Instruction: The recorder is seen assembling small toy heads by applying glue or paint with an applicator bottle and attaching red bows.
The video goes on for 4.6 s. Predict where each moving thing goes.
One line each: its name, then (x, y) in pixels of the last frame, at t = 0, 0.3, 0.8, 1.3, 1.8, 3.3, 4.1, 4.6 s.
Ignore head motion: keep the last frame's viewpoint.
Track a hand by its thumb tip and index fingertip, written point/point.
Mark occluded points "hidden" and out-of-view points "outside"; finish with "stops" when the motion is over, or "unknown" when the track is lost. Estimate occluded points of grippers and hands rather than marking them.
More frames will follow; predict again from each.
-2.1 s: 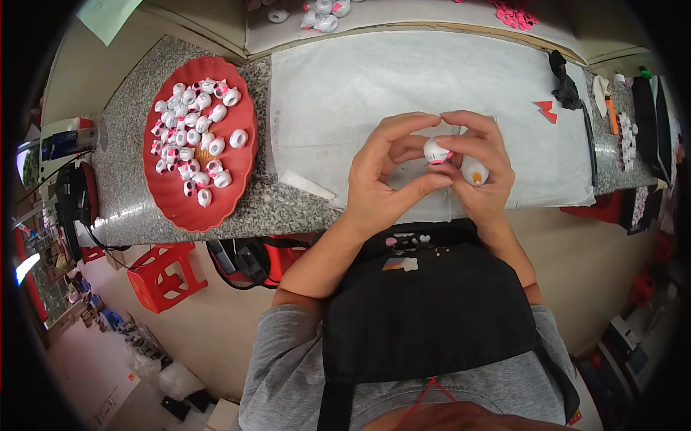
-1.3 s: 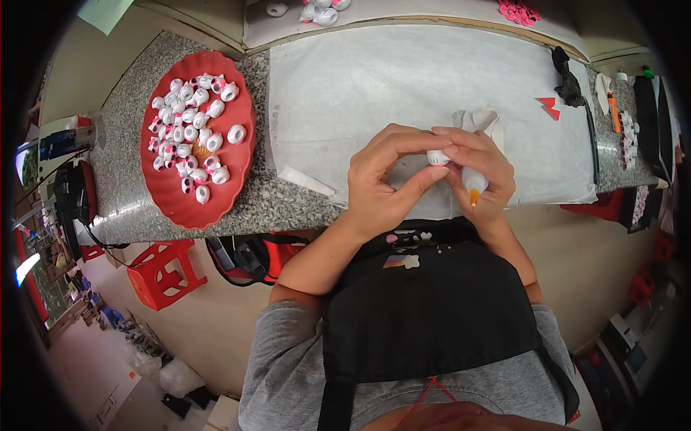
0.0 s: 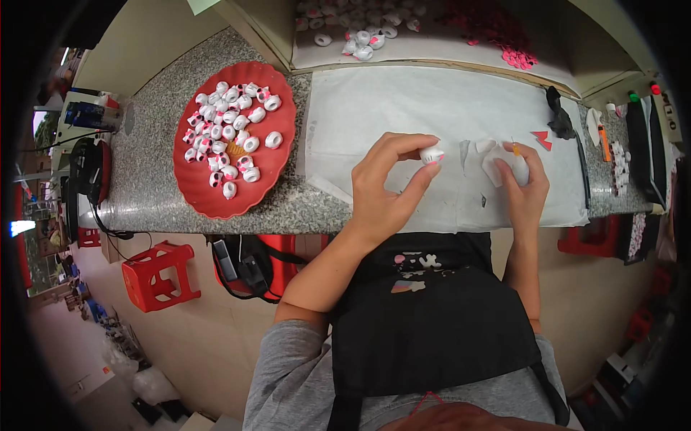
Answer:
white cat toy head: (433, 155) (435, 153) (434, 152) (426, 150) (432, 153) (420, 152) (414, 146) (415, 141)
glue bottle with orange needle tip: (519, 168) (510, 158) (470, 176) (505, 173) (530, 180) (531, 176) (528, 179) (524, 179)
crumpled white tissue: (492, 163) (490, 165) (436, 159) (470, 161) (497, 171) (485, 155) stops
left hand: (433, 169)/(432, 143) (437, 164)/(434, 140) (434, 165)/(435, 140) (431, 166)/(425, 137) (434, 165)/(425, 139) (426, 164)/(424, 144) (421, 162)/(415, 135) (416, 158)/(417, 126)
right hand: (504, 160)/(511, 148) (495, 155)/(501, 150) (455, 166)/(449, 152) (485, 167)/(481, 153) (511, 174)/(516, 166) (506, 166)/(513, 156) (506, 171)/(512, 161) (501, 169)/(507, 157)

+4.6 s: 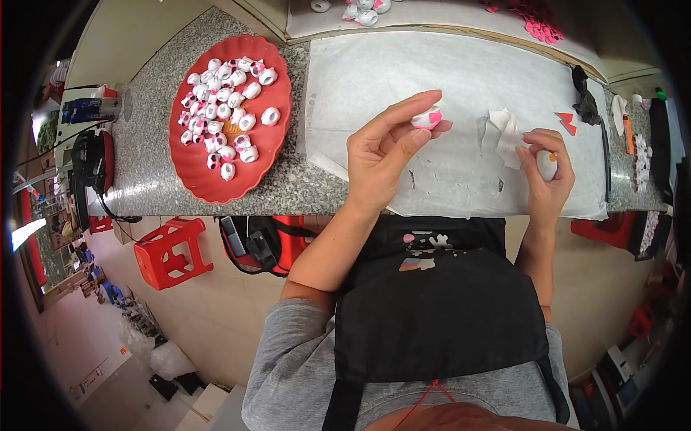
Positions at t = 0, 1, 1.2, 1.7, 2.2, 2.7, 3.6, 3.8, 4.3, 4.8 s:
white cat toy head: (426, 117) (430, 114) (431, 115) (431, 118) (432, 119) (434, 119) (440, 125) (434, 120) (431, 123) (433, 126)
glue bottle with orange needle tip: (546, 165) (467, 127) (468, 130) (465, 132) (466, 132) (469, 135) (474, 140) (476, 139) (542, 154) (528, 164)
right hand: (522, 151)/(529, 138) (435, 127)/(429, 98) (435, 127)/(433, 101) (434, 130)/(435, 106) (436, 128)/(438, 106) (438, 132)/(438, 101) (440, 137)/(443, 105) (452, 140)/(467, 103) (536, 171)/(545, 133) (520, 178)/(546, 150)

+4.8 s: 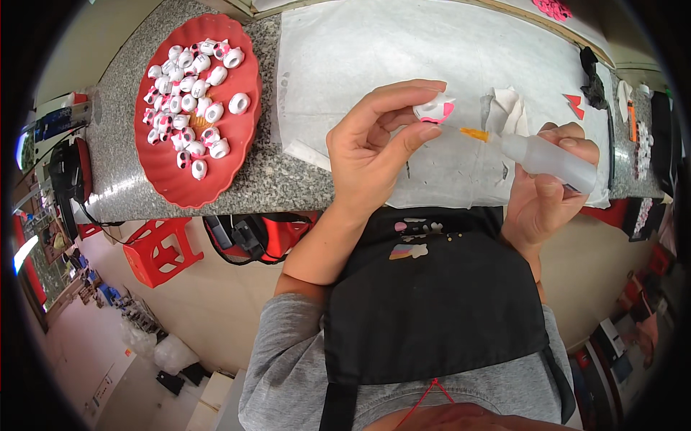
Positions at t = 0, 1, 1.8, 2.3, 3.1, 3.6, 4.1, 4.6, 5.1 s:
white cat toy head: (434, 109) (437, 111) (428, 100) (429, 97) (424, 96) (420, 104) (416, 104) (410, 107) outside
glue bottle with orange needle tip: (545, 159) (541, 180) (556, 130) (503, 164) (569, 144) (548, 142) (544, 143) (538, 138) (527, 138)
crumpled white tissue: (509, 112) (509, 112) (509, 112) (437, 128) (523, 131) (506, 134) (502, 136) (494, 131) (487, 132)
left hand: (433, 129)/(423, 91) (435, 132)/(432, 97) (430, 124)/(424, 85) (424, 118)/(422, 80) (421, 115)/(416, 78) (420, 120)/(416, 83) (415, 120)/(411, 86) (409, 126)/(404, 87) outside
right hand: (537, 177)/(565, 144) (506, 198)/(559, 169) (539, 124)/(549, 107) (471, 125)/(470, 110) (536, 123)/(541, 107) (519, 124)/(521, 115) (514, 127)/(516, 117) (508, 124)/(509, 117) (502, 122)/(502, 120)

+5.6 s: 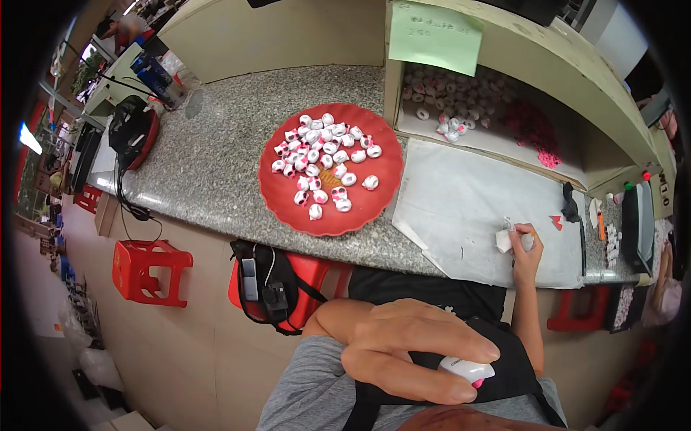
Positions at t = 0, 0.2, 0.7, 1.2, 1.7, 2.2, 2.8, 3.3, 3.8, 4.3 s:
white cat toy head: (468, 370) (428, 307) (469, 338) (481, 226) (574, 293) (564, 273) (494, 204) (363, 175) (379, 166) (379, 166)
glue bottle with orange needle tip: (527, 241) (530, 246) (528, 249) (526, 239) (524, 253) (528, 254) (535, 243) (551, 234) (554, 237) (548, 238)
crumpled white tissue: (504, 238) (506, 241) (505, 242) (508, 237) (507, 247) (512, 248) (518, 231) (535, 225) stops
left hand: (460, 389)/(467, 379) (417, 335)/(423, 314) (459, 345)/(463, 331) (484, 237)/(487, 216) (574, 303)/(575, 297) (557, 271)/(560, 268) (499, 212)/(497, 192) (383, 182)/(380, 166) (393, 174)/(394, 152) (490, 126)/(489, 118)
right hand: (514, 232)/(514, 231) (517, 237)/(518, 236) (514, 239)/(515, 237) (513, 231)/(512, 228) (509, 247)/(512, 241) (512, 249)/(515, 243) (517, 233)/(522, 226) (541, 228)/(544, 221) (544, 229)/(547, 218) (537, 235)/(549, 213)

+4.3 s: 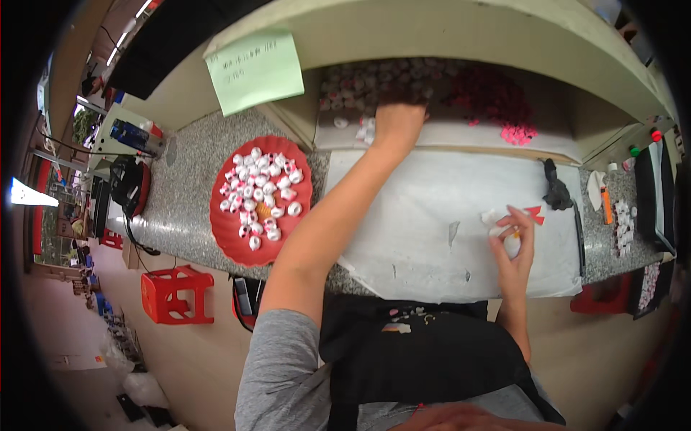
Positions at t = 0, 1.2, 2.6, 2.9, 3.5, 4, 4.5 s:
glue bottle with orange needle tip: (512, 244) (495, 253) (484, 254) (484, 256) (482, 255) (515, 214) (481, 111)
white cat toy head: hidden (427, 214) (432, 217) (431, 218) (432, 217) (415, 205) (418, 205)
left hand: (426, 114)/(423, 105) (425, 227)/(420, 198) (432, 230)/(426, 202) (434, 233)/(428, 203) (434, 232)/(431, 205) (414, 217)/(409, 191) (415, 218)/(412, 192)
right hand: (497, 241)/(512, 211) (471, 270)/(510, 243) (460, 266)/(499, 247) (459, 267)/(497, 248) (457, 267)/(494, 245) (501, 219)/(520, 203) (471, 118)/(478, 100)

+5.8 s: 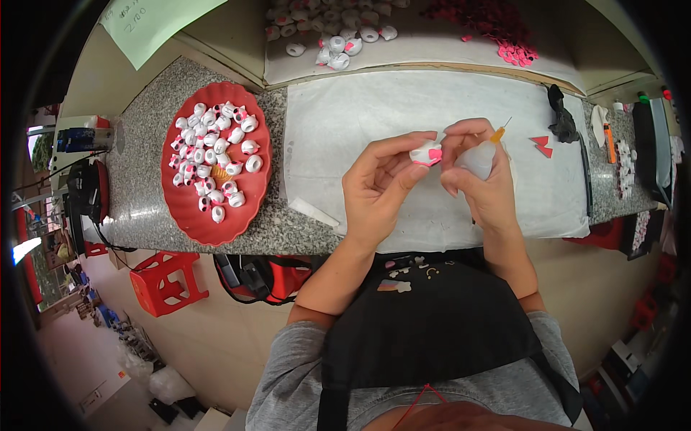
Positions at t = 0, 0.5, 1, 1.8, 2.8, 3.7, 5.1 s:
glue bottle with orange needle tip: (478, 158) (483, 168) (483, 170) (481, 168) (475, 160) (487, 155) (510, 194)
white cat toy head: (425, 153) (444, 170) (444, 173) (448, 158) (433, 156) (245, 184) (245, 184)
pink toy sunglasses: (424, 164) (440, 182) (442, 185) (431, 172) (435, 168) hidden hidden
left hand: (426, 169)/(418, 142) (433, 186)/(432, 159) (435, 190)/(431, 165) (424, 175)/(421, 148) (430, 175)/(428, 145) (276, 155)/(256, 135) (403, 160)/(393, 118)
right hand: (444, 168)/(449, 143) (444, 188)/(446, 156) (445, 191)/(449, 161) (440, 184)/(436, 150) (449, 169)/(434, 138) (463, 166)/(459, 117) (489, 210)/(530, 182)

